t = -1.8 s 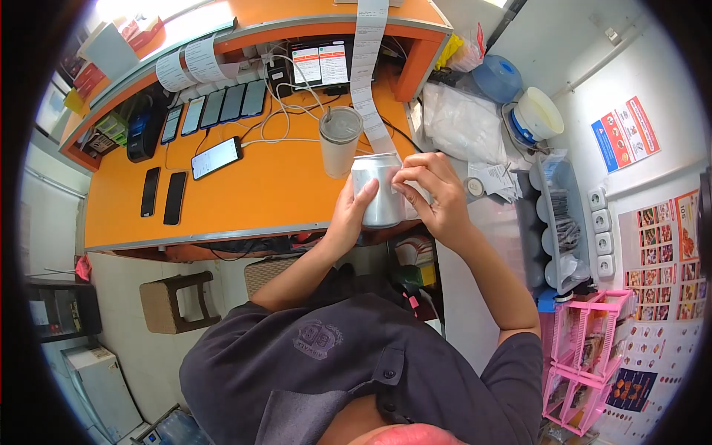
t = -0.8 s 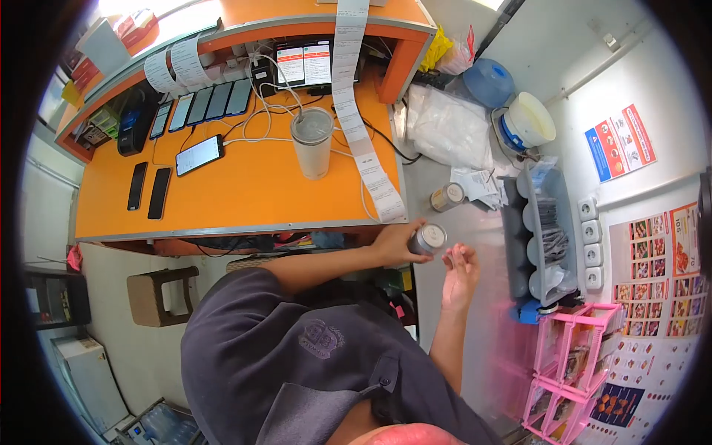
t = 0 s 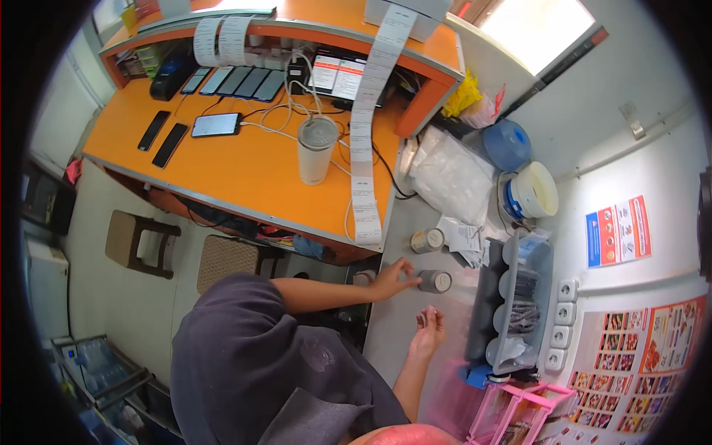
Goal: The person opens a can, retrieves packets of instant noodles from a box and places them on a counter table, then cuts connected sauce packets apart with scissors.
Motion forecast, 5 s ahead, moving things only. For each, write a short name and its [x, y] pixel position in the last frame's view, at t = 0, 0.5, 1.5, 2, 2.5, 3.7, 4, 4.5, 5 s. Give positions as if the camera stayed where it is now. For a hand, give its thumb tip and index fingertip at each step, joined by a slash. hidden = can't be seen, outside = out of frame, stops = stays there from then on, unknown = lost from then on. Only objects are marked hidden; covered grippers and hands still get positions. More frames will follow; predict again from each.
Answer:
small white label scrap: [424, 315] [327, 276] [106, 351] [72, 321] [51, 301] [42, 198] [47, 163] [64, 136] [78, 117]
left hand: [419, 284]/[411, 268] [320, 268]/[325, 266] [106, 350]/[106, 341] [71, 324]/[70, 314] [50, 304]/[50, 298] [42, 200]/[44, 194] [46, 165]/[48, 162] [61, 135]/[62, 132] [75, 112]/[76, 111]
right hand: [430, 311]/[434, 310] [326, 280]/[331, 277] [107, 356]/[106, 352] [72, 323]/[72, 317] [51, 303]/[51, 299] [41, 197]/[41, 197] [47, 162]/[48, 161] [66, 135]/[67, 135] [82, 117]/[82, 119]

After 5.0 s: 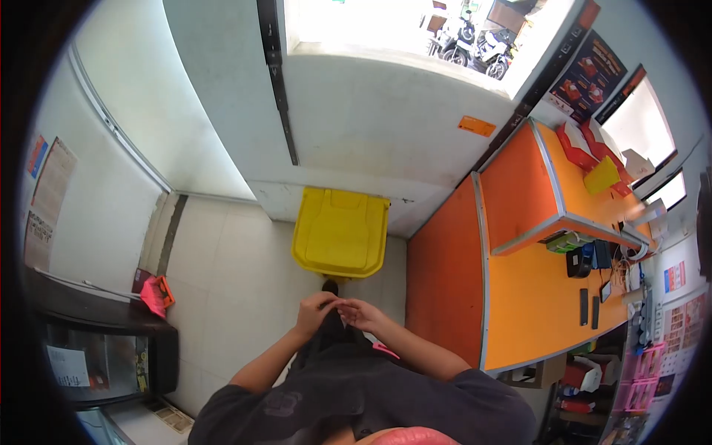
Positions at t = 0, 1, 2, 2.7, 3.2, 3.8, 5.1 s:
left hand: [335, 300]/[335, 296] [322, 252]/[322, 252] [287, 428]/[287, 427] outside outside outside unknown
right hand: [346, 300]/[338, 301] [417, 330]/[410, 329] [222, 389]/[224, 392] [187, 428]/[196, 422] outside outside unknown

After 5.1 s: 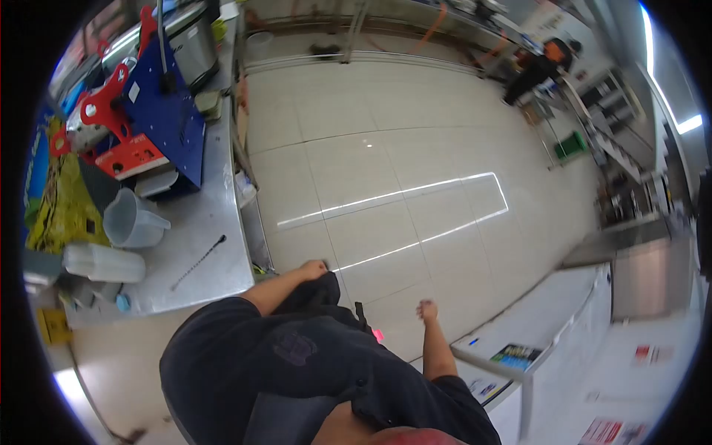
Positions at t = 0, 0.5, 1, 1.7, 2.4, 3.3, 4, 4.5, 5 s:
pair of instant noodle packets: hidden hidden hidden hidden hidden hidden [230, 88] [278, 61] [287, 59]
left hand: [326, 272]/[325, 272] [309, 191]/[305, 200] [333, 123]/[330, 128] [270, 76]/[264, 79] [225, 93]/[219, 100] [224, 88]/[224, 95] [227, 86]/[229, 91] [273, 58]/[270, 67] [234, 89]/[234, 91]
right hand: [421, 300]/[419, 301] [428, 235]/[429, 241] [421, 146]/[426, 150] [330, 76]/[336, 83] [305, 79]/[315, 79] unknown

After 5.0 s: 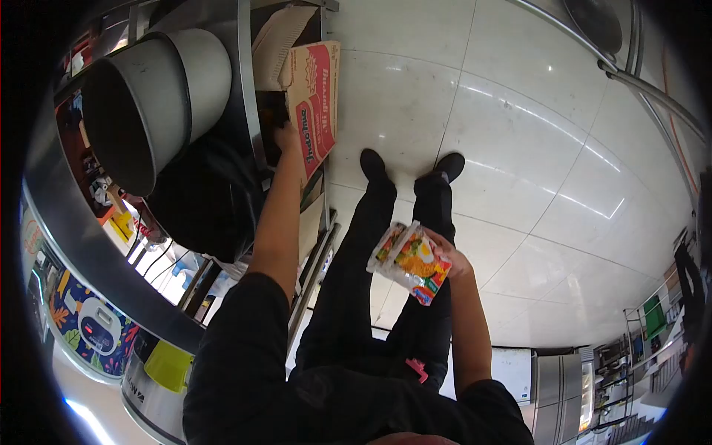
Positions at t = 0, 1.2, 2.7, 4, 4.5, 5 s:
pair of instant noodle packets: [412, 261] [417, 318] hidden hidden hidden hidden
right hand: [436, 252]/[411, 234] [438, 311]/[420, 289] unknown

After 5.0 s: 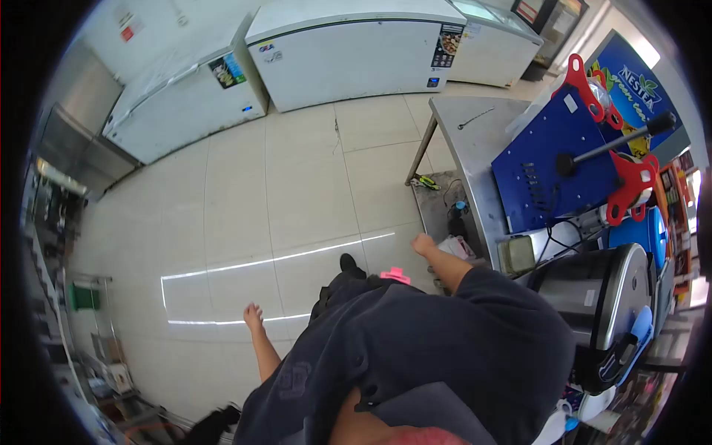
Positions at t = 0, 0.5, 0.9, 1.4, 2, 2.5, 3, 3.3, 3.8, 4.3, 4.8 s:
left hand: [251, 302]/[251, 303] [330, 97]/[331, 97] [301, 135]/[297, 140] [399, 45]/[397, 46] [468, 52]/[466, 53] [563, 55]/[564, 57] [624, 45]/[626, 43] [645, 73]/[646, 70] [675, 127]/[677, 123] [695, 183]/[696, 180] unknown
right hand: [410, 243]/[415, 242] [413, 209]/[412, 213] [381, 100]/[381, 111] [453, 72]/[453, 74] [521, 84]/[520, 83] [584, 83]/[584, 85] [632, 55]/[635, 53] [648, 78]/[650, 76] [675, 125]/[677, 123] [697, 189]/[698, 190] unknown

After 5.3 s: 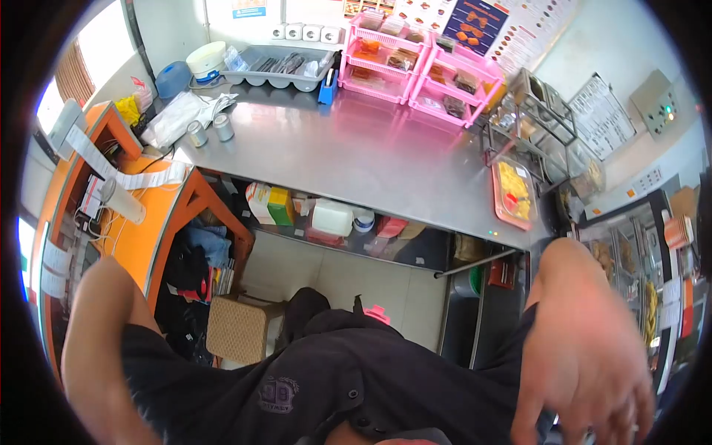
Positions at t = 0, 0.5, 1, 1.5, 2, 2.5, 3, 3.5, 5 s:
strip of orange sauce packets: hidden hidden hidden hidden [437, 72] [433, 86] [432, 86] [433, 93] [304, 83]

